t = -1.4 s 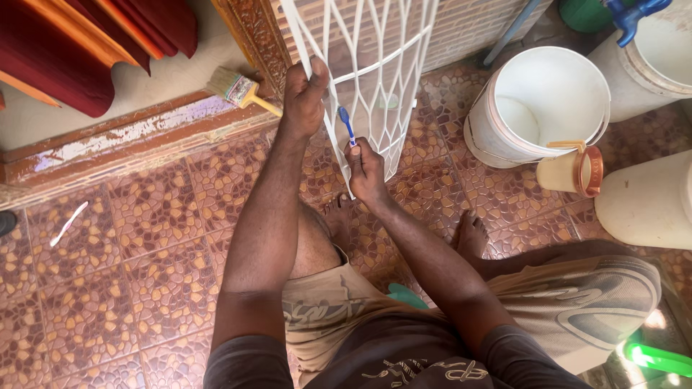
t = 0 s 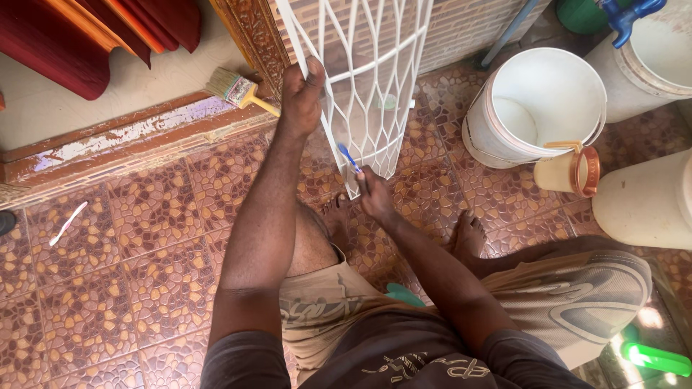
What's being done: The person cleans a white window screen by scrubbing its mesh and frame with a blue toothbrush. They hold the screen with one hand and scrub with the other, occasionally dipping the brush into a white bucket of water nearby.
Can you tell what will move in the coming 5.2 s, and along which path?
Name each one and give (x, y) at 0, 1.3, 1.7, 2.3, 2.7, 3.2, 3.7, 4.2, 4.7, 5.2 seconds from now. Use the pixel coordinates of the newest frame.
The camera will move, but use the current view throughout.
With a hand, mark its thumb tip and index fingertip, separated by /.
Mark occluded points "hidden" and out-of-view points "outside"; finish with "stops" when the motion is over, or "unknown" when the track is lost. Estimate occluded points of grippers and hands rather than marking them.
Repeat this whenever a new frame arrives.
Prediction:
blue and pink toothbrush: (358, 169) (373, 131) (374, 125) (370, 129) (375, 123) (372, 171) (369, 170) (370, 138) (373, 132) (369, 131)
right hand: (358, 169)/(356, 178) (379, 129)/(395, 130) (381, 122)/(398, 124) (378, 127)/(394, 126) (381, 123)/(399, 125) (377, 169)/(376, 183) (373, 170)/(370, 189) (378, 140)/(380, 145) (382, 134)/(389, 137) (378, 129)/(380, 133)

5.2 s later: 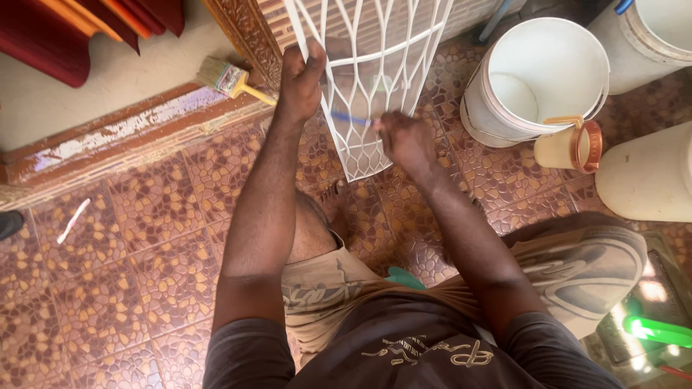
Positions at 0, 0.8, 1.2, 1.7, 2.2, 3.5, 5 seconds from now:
blue and pink toothbrush: (368, 122) (372, 132) (370, 138) (373, 134) (373, 133) (375, 110) (397, 109)
left hand: (315, 48)/(312, 76) (312, 49)/(311, 77) (312, 51)/(311, 79) (313, 56)/(313, 83) (319, 61)/(339, 71) (315, 52)/(318, 77) (316, 58)/(311, 85)
right hand: (377, 120)/(379, 124) (378, 131)/(384, 132) (374, 138)/(385, 132) (374, 137)/(385, 127) (377, 131)/(386, 127) (382, 109)/(389, 124) (407, 111)/(409, 116)

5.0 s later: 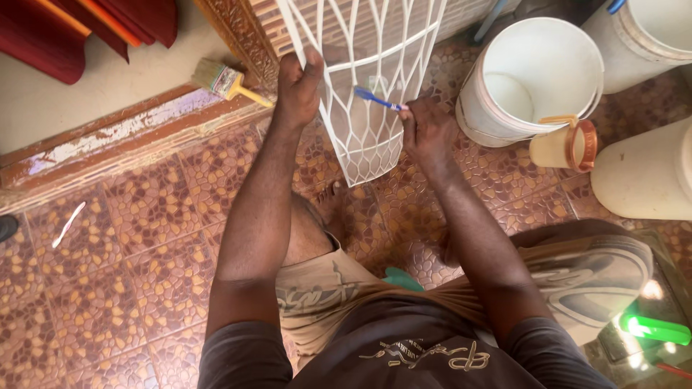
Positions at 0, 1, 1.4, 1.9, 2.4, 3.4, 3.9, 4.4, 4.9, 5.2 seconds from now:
white window screen: (371, 67) (375, 64) (374, 65) (372, 61) (374, 63) (390, 61) (385, 60) (378, 64) (378, 71) (407, 63)
blue and pink toothbrush: (395, 107) (375, 122) (373, 120) (384, 121) (387, 136) (395, 125) (389, 119) (382, 134) (389, 127) (416, 122)
left hand: (313, 56)/(307, 84) (320, 58)/(343, 57) (321, 52)/(323, 78) (316, 52)/(341, 57) (319, 52)/(315, 81) (327, 56)/(320, 83) (319, 56)/(316, 82) (356, 94)/(348, 75) (365, 101)/(355, 86) (375, 76)/(365, 62)
right hand: (405, 109)/(407, 114) (380, 128)/(376, 138) (378, 131)/(372, 143) (391, 121)/(390, 126) (393, 131)/(394, 135) (405, 122)/(405, 126) (398, 123)/(400, 129) (391, 130)/(392, 130) (392, 124)/(406, 125) (425, 124)/(439, 125)

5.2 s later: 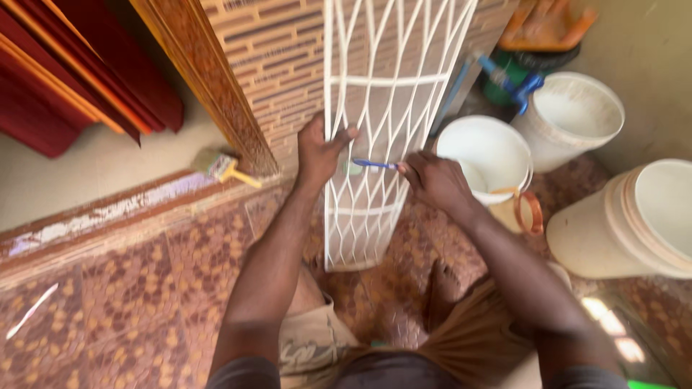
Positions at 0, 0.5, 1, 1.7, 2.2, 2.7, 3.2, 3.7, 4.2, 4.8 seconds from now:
white window screen: (381, 119) (404, 139) (412, 129) (416, 137) (409, 139) (403, 135) (398, 137) (393, 136) (397, 135) (389, 139)
blue and pink toothbrush: (391, 165) (438, 147) (435, 147) (440, 127) (410, 179) (402, 182) (408, 177) (400, 203) (395, 207) (429, 155)
left hand: (355, 129)/(345, 119) (370, 89)/(369, 83) (391, 70)/(387, 71) (392, 80)/(385, 95) (359, 70)/(363, 102) (352, 66)/(359, 96) (347, 65)/(357, 93) (345, 67)/(352, 96) (352, 71)/(360, 97) (328, 66)/(339, 95)
right hand: (400, 166)/(410, 168) (445, 154)/(456, 151) (445, 147)/(443, 147) (452, 138)/(462, 136) (436, 179)/(426, 170) (416, 182)/(423, 178) (420, 189)/(422, 185) (407, 210)/(417, 205) (407, 208)/(408, 201) (435, 161)/(444, 159)

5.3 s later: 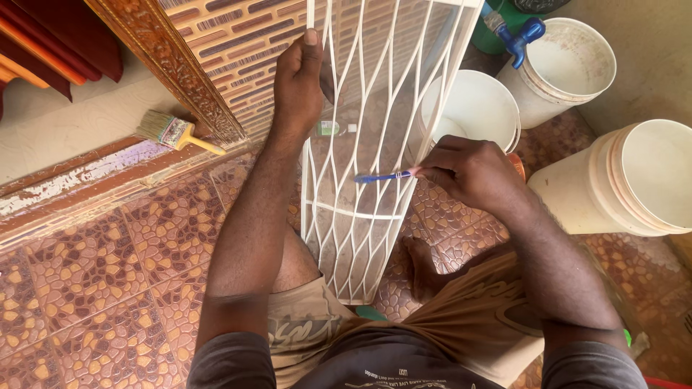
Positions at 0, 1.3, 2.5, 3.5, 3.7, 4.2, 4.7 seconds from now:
white window screen: (376, 117) (382, 118) (371, 114) (355, 104) (364, 106) (372, 115) (378, 116)
blue and pink toothbrush: (404, 174) (437, 110) (436, 100) (404, 150) (406, 144) (403, 155) (391, 165)
left hand: (309, 34)/(321, 71) (320, 43)/(332, 77) (311, 46)/(324, 77) (278, 36)/(302, 64) (298, 42)/(315, 69) (319, 54)/(337, 76) (331, 60)/(346, 82)
right hand: (422, 168)/(423, 165) (453, 109)/(462, 115) (452, 99)/(460, 104) (430, 142)/(421, 143) (427, 135)/(411, 136) (426, 143)/(408, 136) (413, 158)/(391, 160)

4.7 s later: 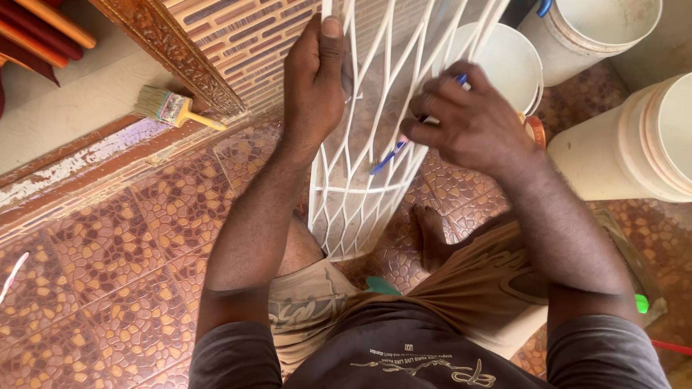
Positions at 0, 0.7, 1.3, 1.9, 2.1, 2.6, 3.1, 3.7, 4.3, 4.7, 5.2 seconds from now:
white window screen: (387, 92) (386, 93) (391, 93) (394, 92) (390, 93) (394, 95) (395, 95) (366, 89) (356, 89) (348, 87) (355, 90)
blue and pink toothbrush: (401, 144) (396, 150) (393, 157) (406, 146) (422, 122) (402, 153) (398, 155) (467, 89) (476, 56) (471, 46) (426, 91)
left hand: (330, 27)/(349, 51) (328, 30)/(347, 53) (335, 31)/(350, 58) (340, 33)/(356, 57) (334, 28)/(349, 57) (338, 33)/(352, 62) (345, 32)/(354, 60) (275, 6)/(295, 42) (258, 9)/(279, 47) (256, 2)/(277, 45) (255, 10)/(280, 47)
right hand: (426, 135)/(402, 139) (428, 133)/(401, 134) (417, 138)/(392, 139) (424, 134)/(410, 129) (451, 117)/(427, 116) (424, 137)/(405, 137) (423, 144)/(398, 141) (491, 72)/(506, 73) (513, 54)/(507, 67) (499, 44)/(511, 51) (432, 109)/(431, 110)

